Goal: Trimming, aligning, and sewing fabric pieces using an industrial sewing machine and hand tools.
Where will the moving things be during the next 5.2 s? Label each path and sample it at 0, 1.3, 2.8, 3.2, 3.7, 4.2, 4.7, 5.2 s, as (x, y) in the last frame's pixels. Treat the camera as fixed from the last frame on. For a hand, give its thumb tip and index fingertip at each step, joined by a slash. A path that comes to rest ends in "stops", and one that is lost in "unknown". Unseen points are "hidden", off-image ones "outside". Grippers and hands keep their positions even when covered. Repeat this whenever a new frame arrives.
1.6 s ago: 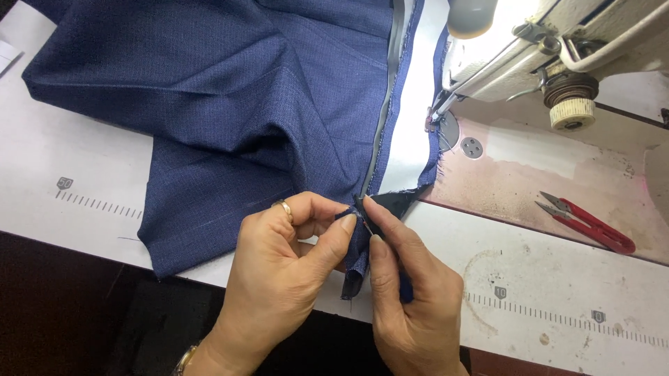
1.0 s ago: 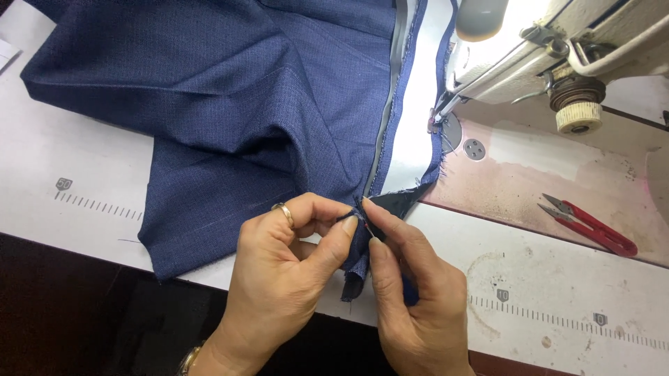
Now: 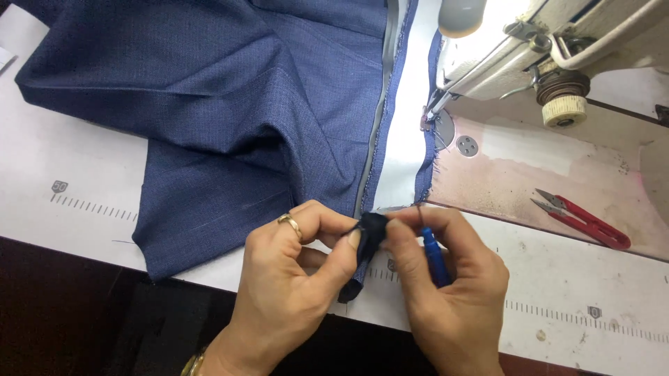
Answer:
navy blue trousers with white waistband interfacing: (256, 117) (257, 117) (257, 118) (261, 111) (284, 101) (277, 84) (288, 77) (286, 69)
blue seam ripper: (434, 256) (423, 286) (437, 249) (484, 252) (516, 236) (548, 220) stops
left hand: (357, 236)/(360, 241) (369, 213)/(366, 224) (381, 231)/(381, 242) (348, 214)/(340, 232) (361, 271)/(411, 208) (382, 284)/(387, 147) (398, 81)/(372, 133) (392, 173)/(395, 150)
right hand: (396, 230)/(394, 226) (392, 252)/(381, 206) (388, 233)/(399, 222) (447, 230)/(443, 237) (509, 225)/(499, 200) (458, 217)/(454, 203) (449, 213)/(441, 180) (416, 252)/(401, 183)

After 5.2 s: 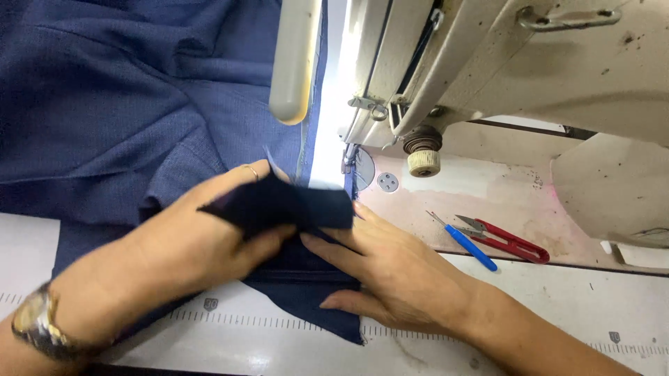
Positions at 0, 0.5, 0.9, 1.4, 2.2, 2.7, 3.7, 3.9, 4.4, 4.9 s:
navy blue trousers with white waistband interfacing: (167, 151) (178, 148) (182, 142) (184, 140) (185, 142) (182, 144) (182, 140) stops
left hand: (293, 229)/(293, 206) (309, 227)/(328, 203) (320, 210)/(327, 185) (317, 209)/(337, 192) (322, 220)/(341, 198) (330, 224)/(342, 207) (332, 209)/(341, 195) (332, 207)/(327, 206) (326, 209)/(334, 199) (326, 211)/(336, 199)
right hand: (322, 304)/(304, 236) (340, 289)/(347, 274) (343, 266)/(340, 268) (346, 262)/(344, 268) (339, 272)/(330, 261) (387, 206)/(372, 203) (372, 189)/(347, 176) (373, 190)/(345, 176) (387, 185)/(364, 173) (380, 186)/(355, 174)

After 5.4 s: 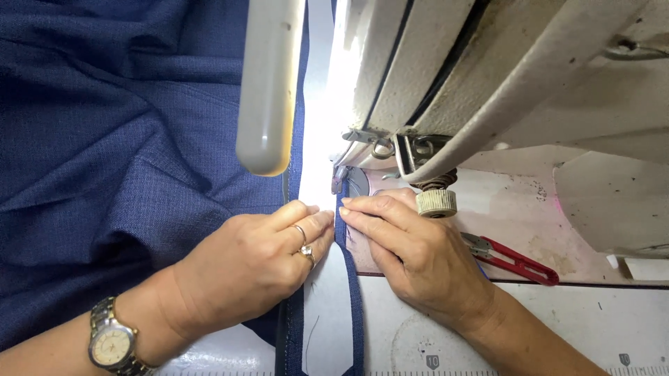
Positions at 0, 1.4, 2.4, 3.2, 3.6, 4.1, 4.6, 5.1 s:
navy blue trousers with white waistband interfacing: (146, 172) (144, 162) (100, 103) (82, 149) (109, 173) (128, 163) (135, 157) (136, 155)
left hand: (323, 245)/(330, 232) (313, 249)/(323, 231) (262, 212)/(250, 197) (238, 213)/(250, 210) (282, 257)/(304, 250) (300, 242)/(307, 223) (296, 262)/(323, 230) (301, 255)/(328, 223)
right hand: (373, 229)/(340, 211) (373, 224)/(342, 206) (317, 373)/(300, 315) (318, 372)/(310, 336) (334, 342)/(358, 316) (317, 357)/(348, 350) (307, 340)/(333, 338) (314, 326)/(331, 331)

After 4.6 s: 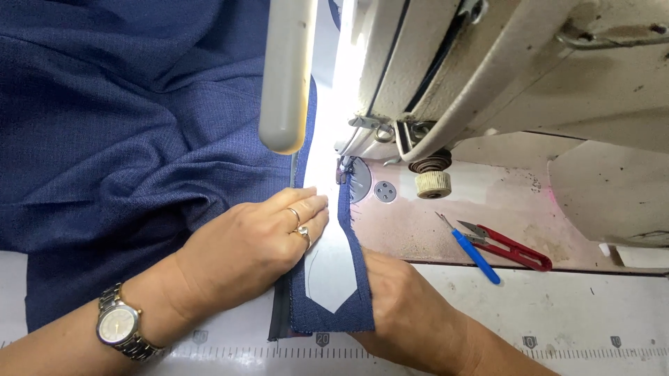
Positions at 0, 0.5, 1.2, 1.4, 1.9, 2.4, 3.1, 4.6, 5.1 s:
navy blue trousers with white waistband interfacing: (162, 144) (161, 143) (175, 138) (175, 139) (174, 140) (175, 138) (175, 137) (187, 132) (182, 135)
left hand: (305, 243)/(329, 214) (310, 236)/(334, 207) (315, 233)/(333, 206) (315, 232)/(336, 207) (322, 238)/(337, 218) (315, 233)/(339, 213) (317, 239)/(337, 221) (306, 194)/(315, 171) (317, 230)/(332, 211)
right hand: (317, 309)/(341, 309) (323, 298)/(338, 303) (326, 286)/(339, 295) (327, 285)/(340, 296) (323, 284)/(341, 297) (324, 286)/(351, 298) (330, 288)/(360, 307) (363, 241)/(350, 226) (368, 255)/(343, 242)

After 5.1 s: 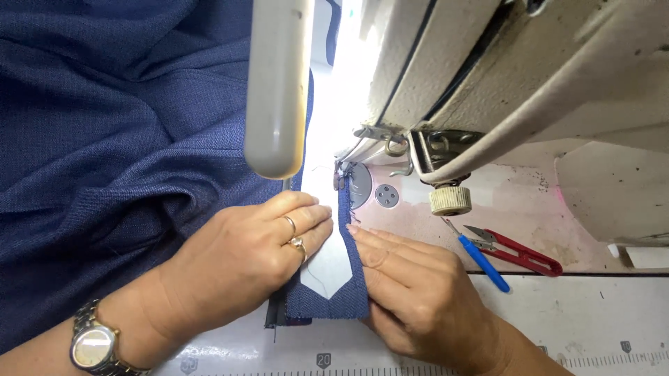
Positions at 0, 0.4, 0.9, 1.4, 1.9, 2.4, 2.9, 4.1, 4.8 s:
navy blue trousers with white waistband interfacing: (153, 144) (152, 145) (146, 141) (145, 129) (147, 130) (148, 129) (149, 127) (142, 121) (145, 120)
left hand: (313, 246)/(330, 223) (312, 248)/(333, 225) (303, 256)/(339, 234) (311, 236)/(335, 223) (316, 237)/(332, 220) (319, 242)/(332, 224) (324, 235)/(333, 212) (300, 235)/(335, 219) (303, 229)/(339, 214)
right hand: (371, 276)/(343, 262) (369, 274)/(341, 263) (373, 237)/(347, 217) (371, 228)/(343, 203) (386, 214)/(357, 196) (376, 226)/(345, 213) (376, 222)/(343, 204) (390, 223)/(360, 212) (380, 220)/(344, 209)

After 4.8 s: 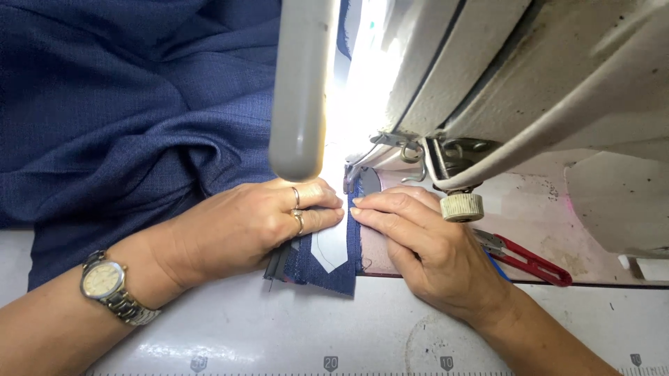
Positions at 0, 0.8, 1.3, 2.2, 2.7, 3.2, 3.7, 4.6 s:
navy blue trousers with white waistband interfacing: (167, 123) (169, 121) (172, 117) (192, 133) (173, 110) (165, 108) (172, 112) (174, 111)
left hand: (314, 232)/(349, 217) (300, 237)/(343, 212) (301, 234)/(347, 212) (301, 227)/(347, 210) (306, 225)/(345, 214) (296, 228)/(346, 209) (305, 267)/(345, 199) (309, 250)/(344, 203)
right hand: (390, 224)/(355, 213) (389, 223)/(355, 204) (398, 219)/(365, 201) (411, 219)/(380, 203) (416, 213)/(379, 192) (392, 218)/(355, 205) (389, 212)/(354, 198) (397, 215)/(361, 197)

